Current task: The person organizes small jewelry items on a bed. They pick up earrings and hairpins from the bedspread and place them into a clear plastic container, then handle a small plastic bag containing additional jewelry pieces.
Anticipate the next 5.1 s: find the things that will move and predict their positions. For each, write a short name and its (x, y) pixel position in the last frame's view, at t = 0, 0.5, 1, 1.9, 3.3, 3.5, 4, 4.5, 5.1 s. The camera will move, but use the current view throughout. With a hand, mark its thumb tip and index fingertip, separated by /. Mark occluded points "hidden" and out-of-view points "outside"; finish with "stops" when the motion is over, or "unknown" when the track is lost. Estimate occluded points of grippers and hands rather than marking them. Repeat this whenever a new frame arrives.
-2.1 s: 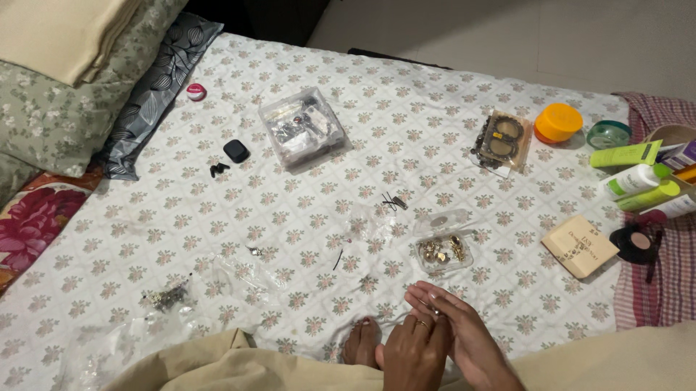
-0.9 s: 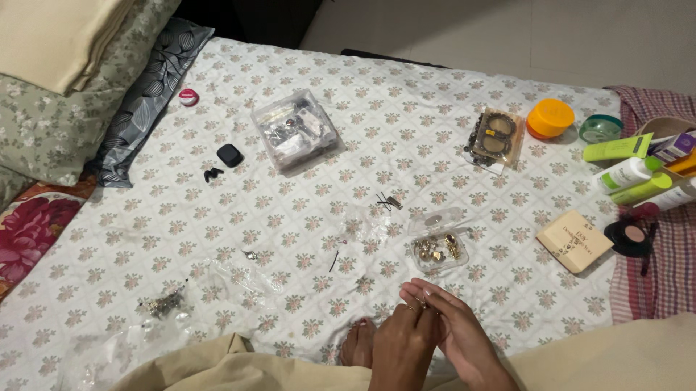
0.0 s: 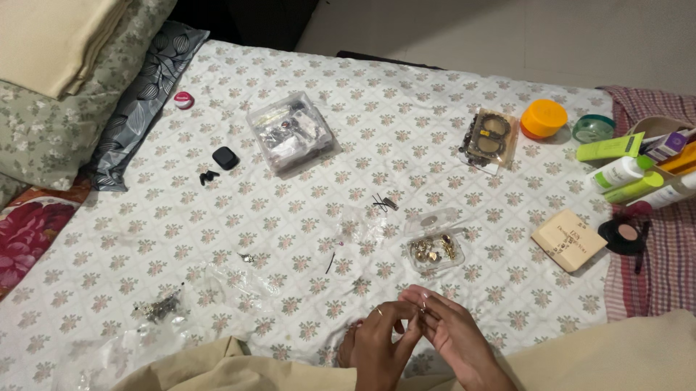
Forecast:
clear plastic zip bag: (161, 323) (161, 323) (161, 323) (161, 323) (161, 323) (161, 323) (168, 322) (160, 289) (339, 330)
bunch of silver jewelry pieces: (160, 306) (160, 306) (160, 306) (160, 306) (160, 306) (160, 306) (160, 306) (172, 296) (356, 343)
small metal earring: (422, 308) hidden hidden (419, 245) hidden hidden hidden hidden hidden
left hand: (417, 319)/(411, 311) (415, 323)/(422, 311) (431, 309)/(428, 298) (422, 259)/(423, 255) (153, 324)/(136, 318) (145, 374)/(115, 333) (173, 358)/(161, 290) (167, 294)/(163, 289) (288, 331)/(301, 322)
right hand: (429, 296)/(413, 291) (429, 298)/(413, 293) (440, 296)/(423, 290) (483, 269)/(456, 273) (376, 286)/(375, 299) (388, 277)/(385, 291) (374, 288)/(371, 300) (357, 297)/(354, 307) (405, 328)/(400, 336)

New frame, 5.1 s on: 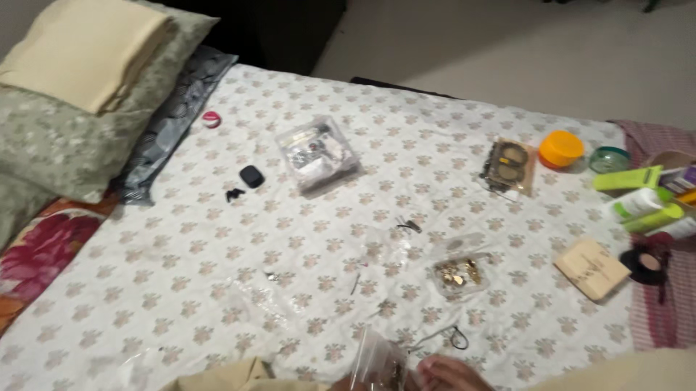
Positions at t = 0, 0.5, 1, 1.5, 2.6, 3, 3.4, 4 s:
clear plastic zip bag: (378, 362) (433, 364) (468, 381) (490, 318) (492, 339) (492, 337) (492, 336) (476, 342)
bunch of silver jewelry pieces: (391, 375) (435, 384) (447, 350) (456, 321) (463, 333) (465, 334) (466, 333) (452, 338)
left hand: (322, 361)/(332, 351) (421, 347)/(427, 343) (442, 358)/(446, 353) (445, 314)/(451, 308) (446, 328)/(445, 316) (447, 327)/(447, 318) (444, 325)/(447, 317) (431, 328)/(423, 309)
right hand: (433, 360)/(427, 368) (501, 357)/(493, 344) outside (523, 322)/(526, 316) (518, 350)/(513, 348) (526, 351)/(526, 347) (530, 347)/(531, 344) (516, 356)/(513, 351)

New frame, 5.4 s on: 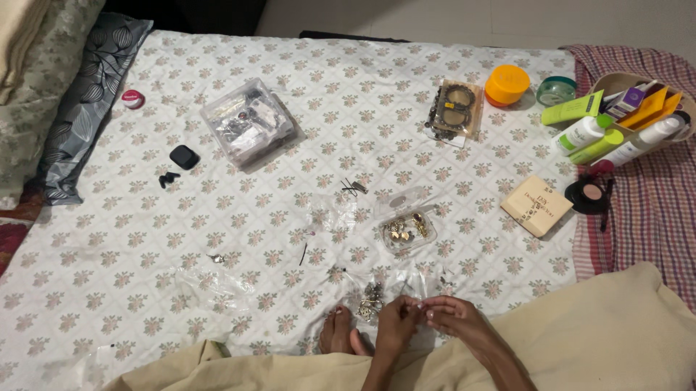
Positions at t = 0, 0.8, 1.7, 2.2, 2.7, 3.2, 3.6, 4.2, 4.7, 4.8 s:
clear plastic zip bag: (389, 296) (400, 300) (434, 305) (412, 278) (425, 285) (432, 284) (491, 273) (496, 269) (500, 250) (500, 250)
bunch of silver jewelry pieces: (371, 301) (381, 305) hidden hidden hidden hidden (432, 286) stops
left hand: (420, 305)/(420, 310) (436, 322)/(432, 318) (397, 326)/(415, 265) (370, 279)/(409, 238) (387, 249)/(432, 237) (388, 299)/(454, 241) (364, 304)/(353, 278) (360, 324)/(339, 309) stops
right hand: (431, 313)/(427, 305) (435, 313)/(433, 290) (454, 291)/(443, 285) (461, 292)/(441, 278) (413, 326)/(448, 253) (414, 311)/(449, 257) (465, 292)/(503, 262) (482, 288)/(516, 270) (477, 288)/(489, 262) (456, 303)/(442, 283)

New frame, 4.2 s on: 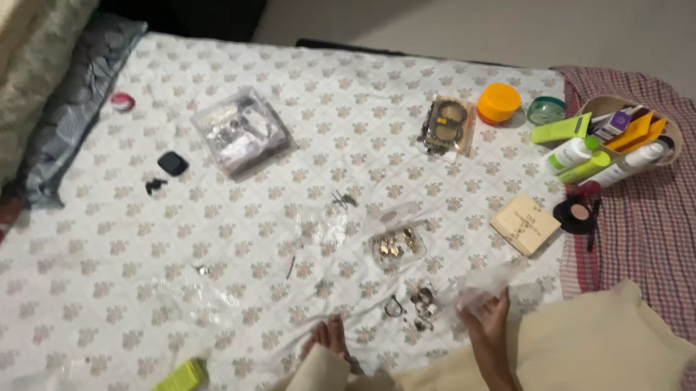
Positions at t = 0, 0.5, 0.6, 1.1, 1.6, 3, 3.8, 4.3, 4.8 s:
clear plastic zip bag: (484, 289) (488, 269) stops
left hand: (348, 341)/(326, 325) (347, 344)/(322, 324) (348, 345)/(321, 324) (352, 352)/(322, 324) (346, 357)/(312, 319) (332, 355)/(317, 320) (330, 352)/(319, 318) (358, 371)/(315, 318) (332, 353)/(321, 324)
right hand: (470, 308)/(503, 289) (465, 308)/(477, 282) (444, 323)/(431, 303) (451, 331)/(431, 320) (412, 329)/(410, 323) (429, 308)/(431, 298) (448, 306)/(441, 301) (452, 305)/(439, 297) (395, 256)/(395, 251)

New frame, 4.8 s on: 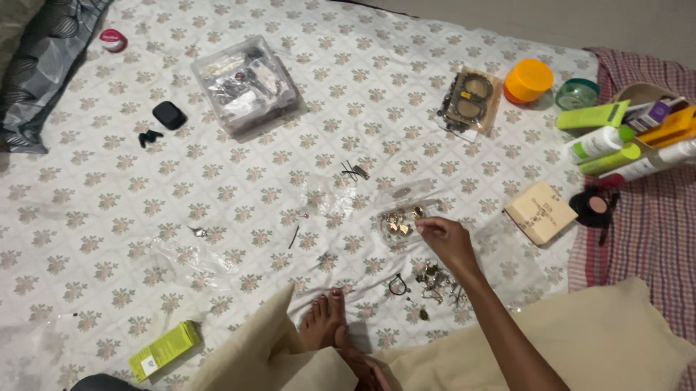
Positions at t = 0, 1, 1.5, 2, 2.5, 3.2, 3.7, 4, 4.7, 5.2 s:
left hand: (341, 318)/(332, 289) (367, 343)/(333, 286) (366, 343)/(332, 286) (369, 345)/(332, 286) (366, 340)/(331, 288) (363, 337)/(330, 287) (363, 335)/(331, 285) (364, 335)/(331, 286) (370, 341)/(331, 287) (362, 337)/(330, 287)
right hand: (419, 230)/(418, 224) (472, 284)/(457, 274) (465, 284)/(464, 277) (463, 287)/(464, 282) (472, 282)/(468, 272) (477, 277)/(467, 271) (475, 281)/(466, 268) (481, 278)/(475, 266) (475, 280)/(472, 273) (465, 286)/(455, 278)

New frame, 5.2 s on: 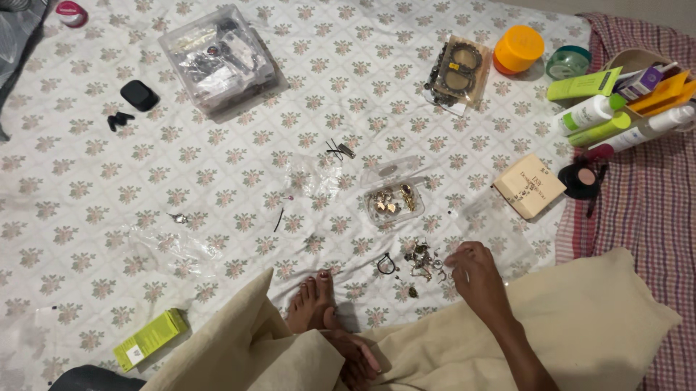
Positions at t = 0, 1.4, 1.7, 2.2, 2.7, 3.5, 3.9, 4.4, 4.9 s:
left hand: (356, 323)/(322, 274) (355, 326)/(324, 275) (343, 314)/(325, 276) (331, 297)/(323, 274) (332, 301)/(323, 272) (332, 303)/(324, 271) (359, 323)/(324, 270) (364, 330)/(324, 274) (366, 338)/(324, 270)
right hand: (458, 270)/(447, 262) (435, 257)/(429, 249) (416, 235)/(413, 226) (387, 220)/(385, 218) (427, 227)/(422, 221) (398, 282)/(395, 274) (455, 268)/(448, 259) (428, 262)/(430, 251) (469, 262)/(467, 256)

